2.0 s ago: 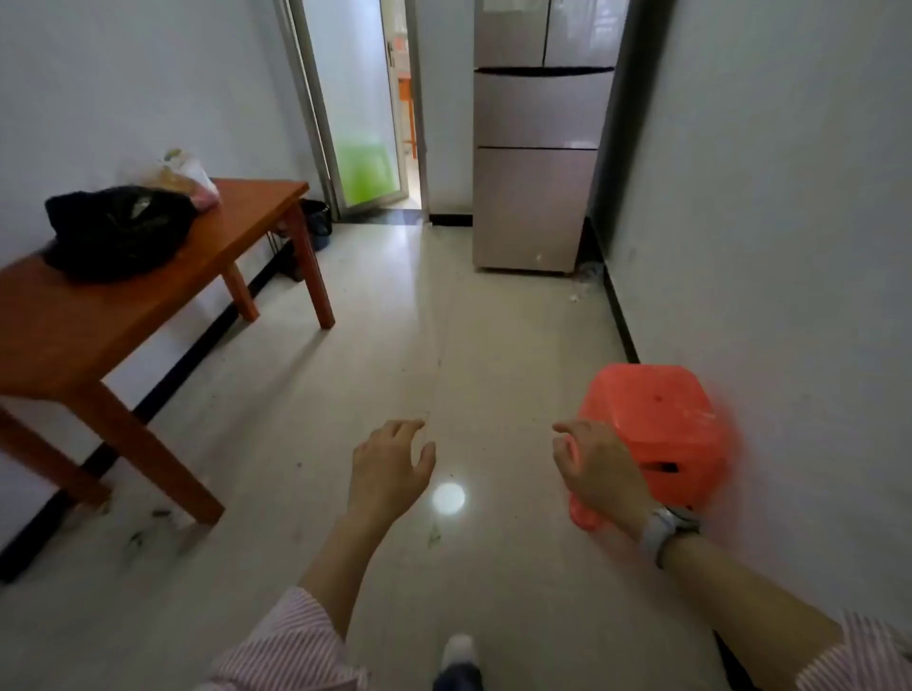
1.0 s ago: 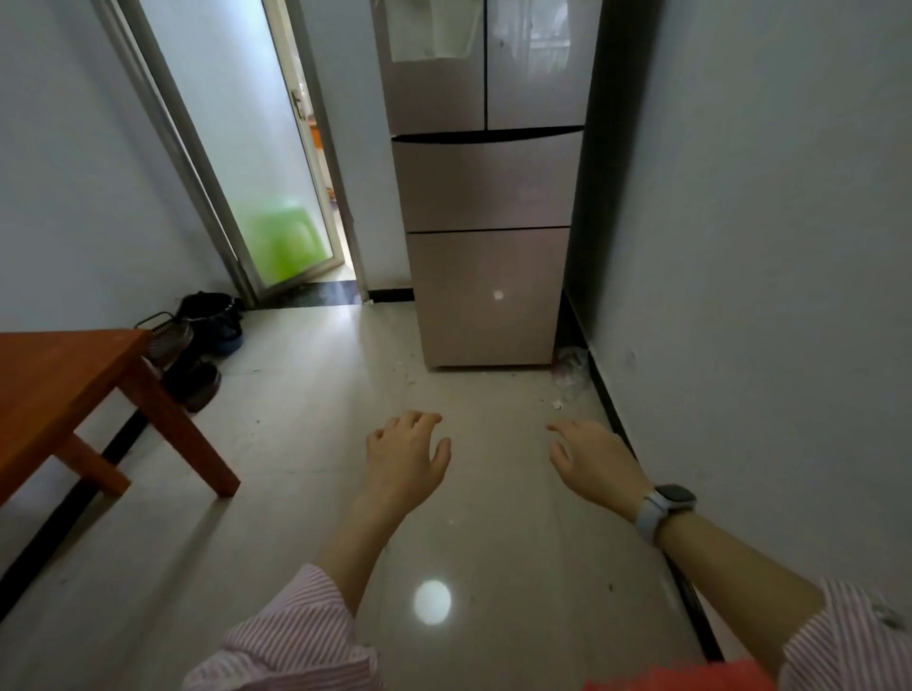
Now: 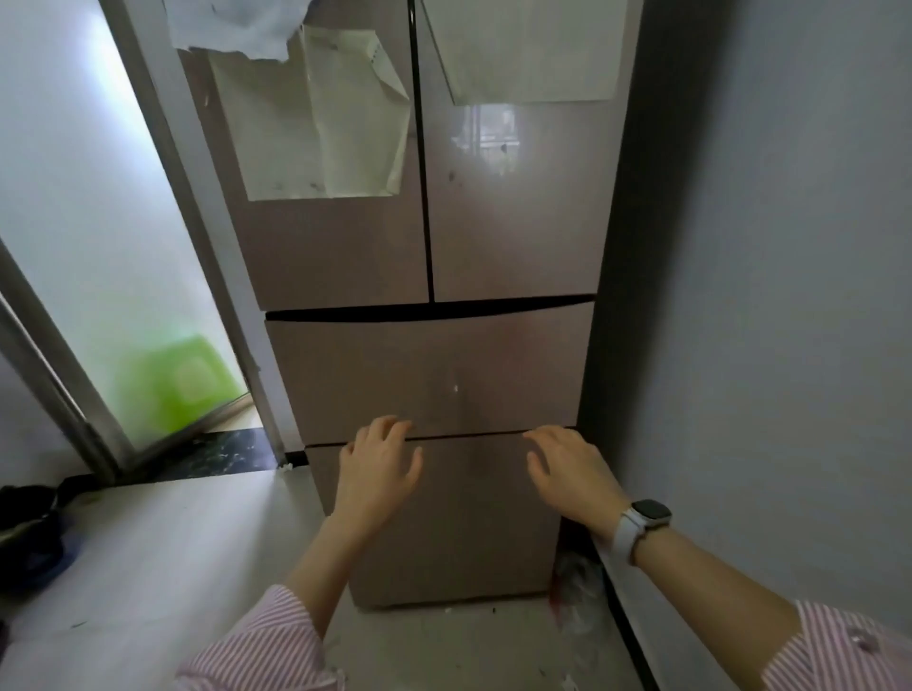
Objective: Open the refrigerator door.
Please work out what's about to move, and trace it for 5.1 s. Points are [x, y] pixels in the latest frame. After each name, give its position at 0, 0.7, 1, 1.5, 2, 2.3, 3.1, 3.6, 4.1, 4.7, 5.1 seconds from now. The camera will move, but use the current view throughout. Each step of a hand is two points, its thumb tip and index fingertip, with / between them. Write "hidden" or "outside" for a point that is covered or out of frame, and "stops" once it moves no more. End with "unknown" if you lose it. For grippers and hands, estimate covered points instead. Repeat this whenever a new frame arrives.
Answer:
left upper refrigerator door: [314, 135] [320, 131] [318, 153] [316, 157] [311, 168] [311, 185] [152, 132] stops
right upper refrigerator door: [523, 128] [523, 128] [523, 128] [523, 128] [523, 128] [523, 128] [523, 128] [523, 128] [529, 89] [537, 145] [647, 101]
left hand: [418, 448]/[409, 420] [415, 282]/[382, 302] [419, 280]/[374, 310] [414, 287]/[382, 302] [381, 314]/[356, 324] [330, 331]/[324, 337] [175, 333]/[104, 287] [325, 308]/[312, 285] [418, 278]/[403, 250] [500, 304]/[489, 253] [602, 321]/[621, 267]
right hand: [526, 448]/[520, 423] [465, 291]/[456, 232] [462, 290]/[456, 234] [463, 292]/[456, 231] [459, 283]/[451, 238] [390, 310]/[405, 261] [267, 338]/[222, 306] [420, 279]/[402, 258] [466, 244]/[441, 228] [533, 274]/[516, 251] [680, 303]/[678, 255]

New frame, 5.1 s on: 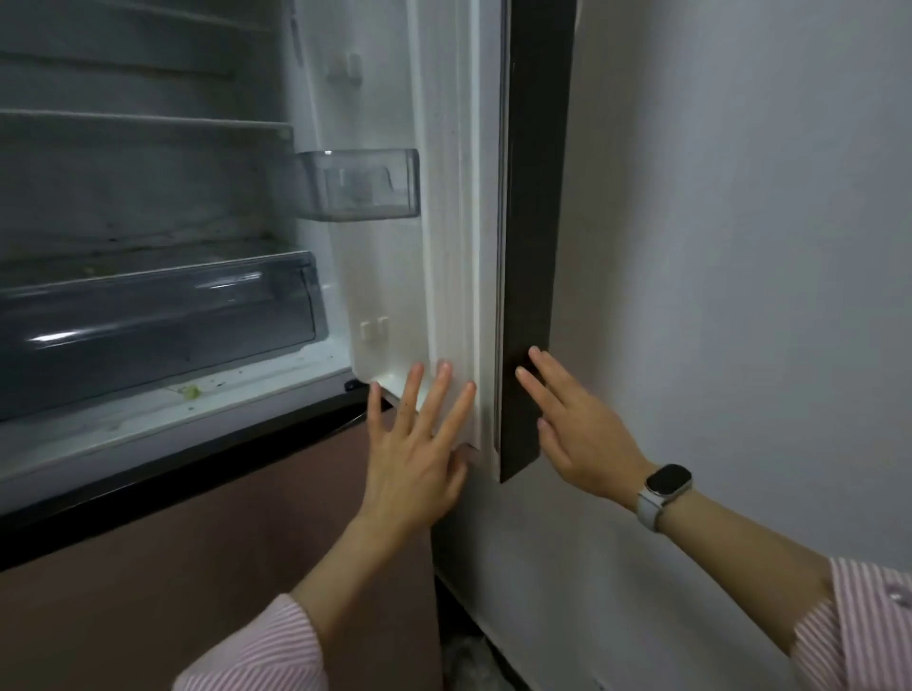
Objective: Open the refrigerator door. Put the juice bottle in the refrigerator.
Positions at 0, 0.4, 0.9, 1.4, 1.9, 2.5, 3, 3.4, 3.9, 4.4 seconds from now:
right upper refrigerator door: [442, 199] [472, 160] [486, 227] hidden hidden hidden hidden hidden hidden hidden
left hand: [458, 449]/[463, 384] [506, 404]/[531, 347] [457, 521]/[442, 469] unknown
right hand: [536, 414]/[518, 361] [582, 389]/[577, 340] [548, 489]/[531, 474] outside unknown

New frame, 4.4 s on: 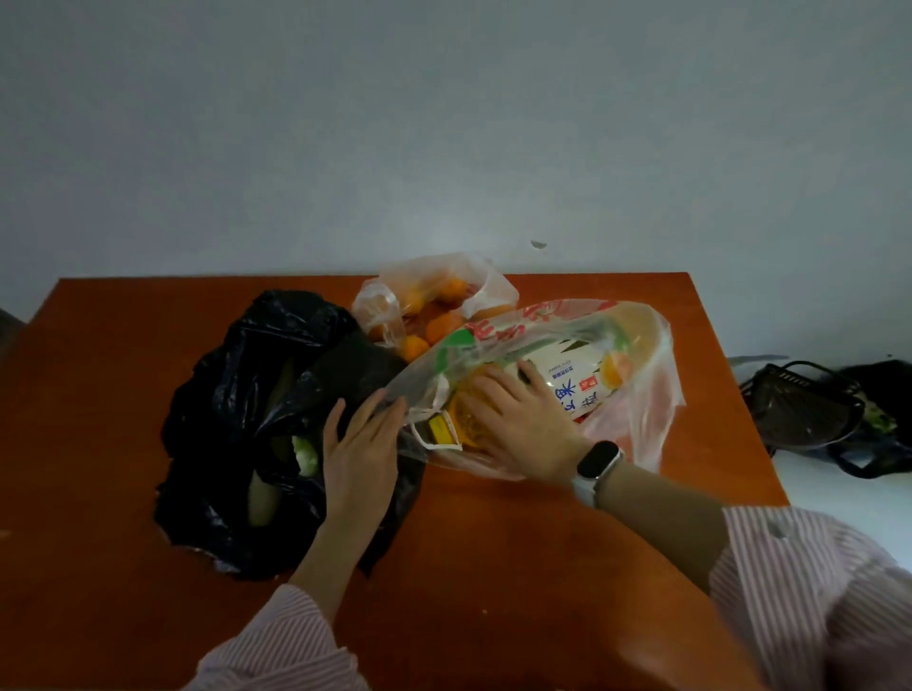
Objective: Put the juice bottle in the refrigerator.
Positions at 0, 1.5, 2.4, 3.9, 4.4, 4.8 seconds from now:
large orange juice bottle: [549, 388] [539, 384] [544, 385] [559, 375] [566, 390] [588, 400]
clear plastic bag with red print: [542, 388] [531, 392] [528, 414] [537, 381] [523, 366] [528, 362]
left hand: [387, 425]/[393, 402] [628, 326]/[628, 296] [612, 316]/[595, 303] [465, 456]/[455, 411] [396, 423]/[406, 386] [427, 453]/[423, 429]
right hand: [479, 446]/[467, 398] [649, 333]/[642, 302] [657, 360]/[646, 326] [464, 428]/[445, 374] [495, 469]/[486, 399] [526, 489]/[504, 401]

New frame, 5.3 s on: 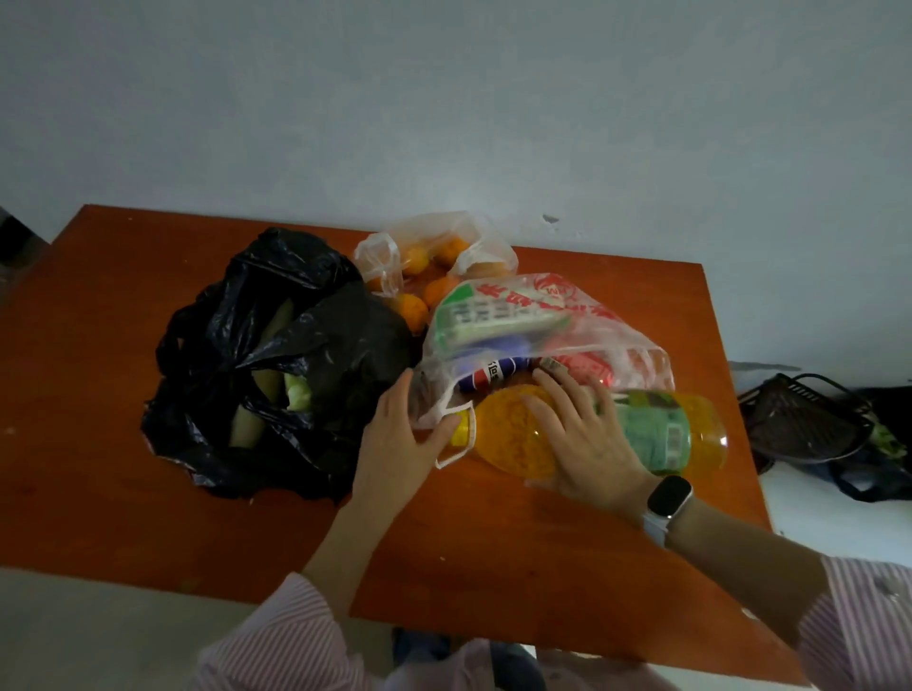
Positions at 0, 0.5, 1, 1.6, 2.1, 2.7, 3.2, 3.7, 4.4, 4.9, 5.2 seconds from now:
large orange juice bottle: [591, 432] [587, 483] [563, 555] [562, 587] [576, 655] outside hidden hidden hidden hidden hidden
left hand: [457, 413]/[411, 360] [439, 488]/[424, 455] [504, 535]/[467, 525] [539, 531]/[479, 502] [591, 631]/[561, 559] outside unknown
right hand: [534, 503]/[531, 402] [535, 503]/[558, 418] [573, 605]/[596, 497] [551, 639]/[590, 529] [558, 681]/[605, 626] outside unknown

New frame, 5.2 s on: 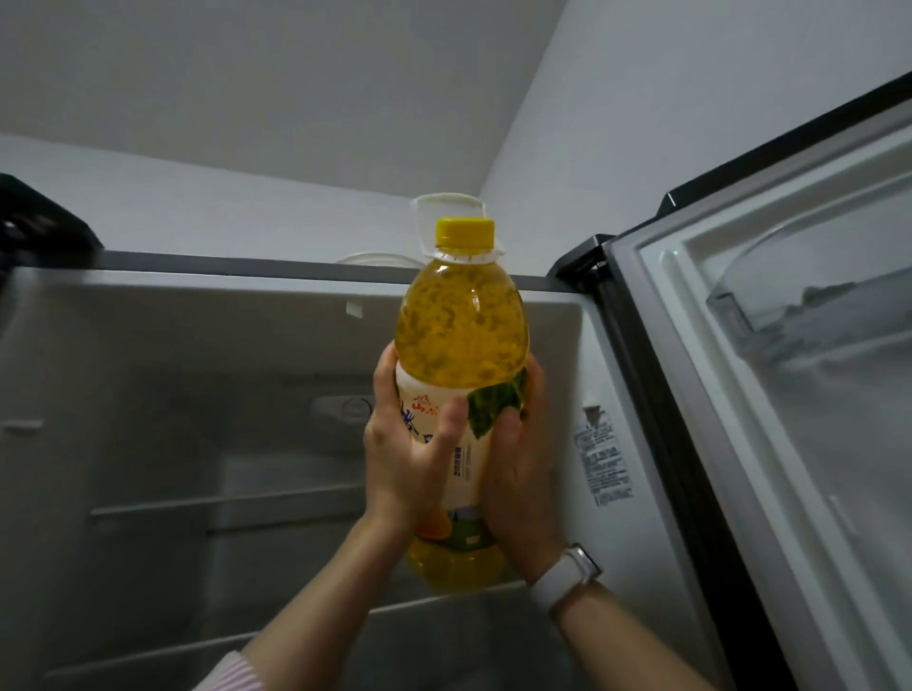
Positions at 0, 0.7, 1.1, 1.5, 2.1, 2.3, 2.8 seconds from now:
large orange juice bottle: [459, 413] [470, 459] [465, 489] [463, 531] [464, 539] [479, 540] [487, 542]
left hand: [460, 394]/[406, 333] [462, 473]/[421, 409] [459, 527]/[420, 464] [458, 575]/[437, 519] [429, 589]/[414, 512] [434, 598]/[422, 540] [428, 609]/[413, 568]
right hand: [499, 395]/[515, 348] [504, 481]/[522, 418] [490, 521]/[517, 466] [491, 561]/[506, 524] [457, 578]/[437, 528] [493, 572]/[483, 515] [495, 580]/[502, 522]

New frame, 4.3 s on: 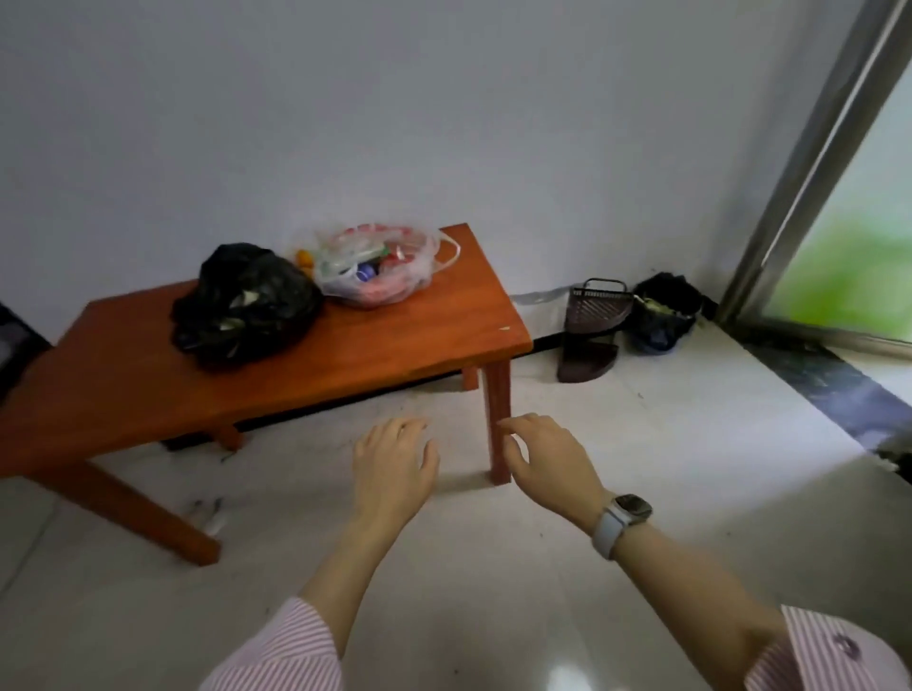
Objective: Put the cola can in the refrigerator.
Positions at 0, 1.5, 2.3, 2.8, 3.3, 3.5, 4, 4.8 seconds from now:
red cola can: [379, 289] [379, 289] [363, 250] [335, 219] [366, 234] [423, 239] [795, 393] hidden
red cola can: [395, 262] [395, 262] [396, 266] [379, 209] [411, 231] [459, 257] [833, 485] hidden
left hand: [427, 437]/[422, 416] [380, 283]/[372, 287] [371, 250]/[352, 251] [347, 210]/[329, 227] [367, 232]/[370, 233] [427, 244]/[429, 226] [795, 425]/[818, 370] unknown
right hand: [505, 432]/[496, 419] [401, 269]/[405, 253] [396, 276]/[399, 259] [380, 229]/[386, 204] [409, 236]/[431, 213] [452, 261]/[483, 231] [815, 474]/outside unknown

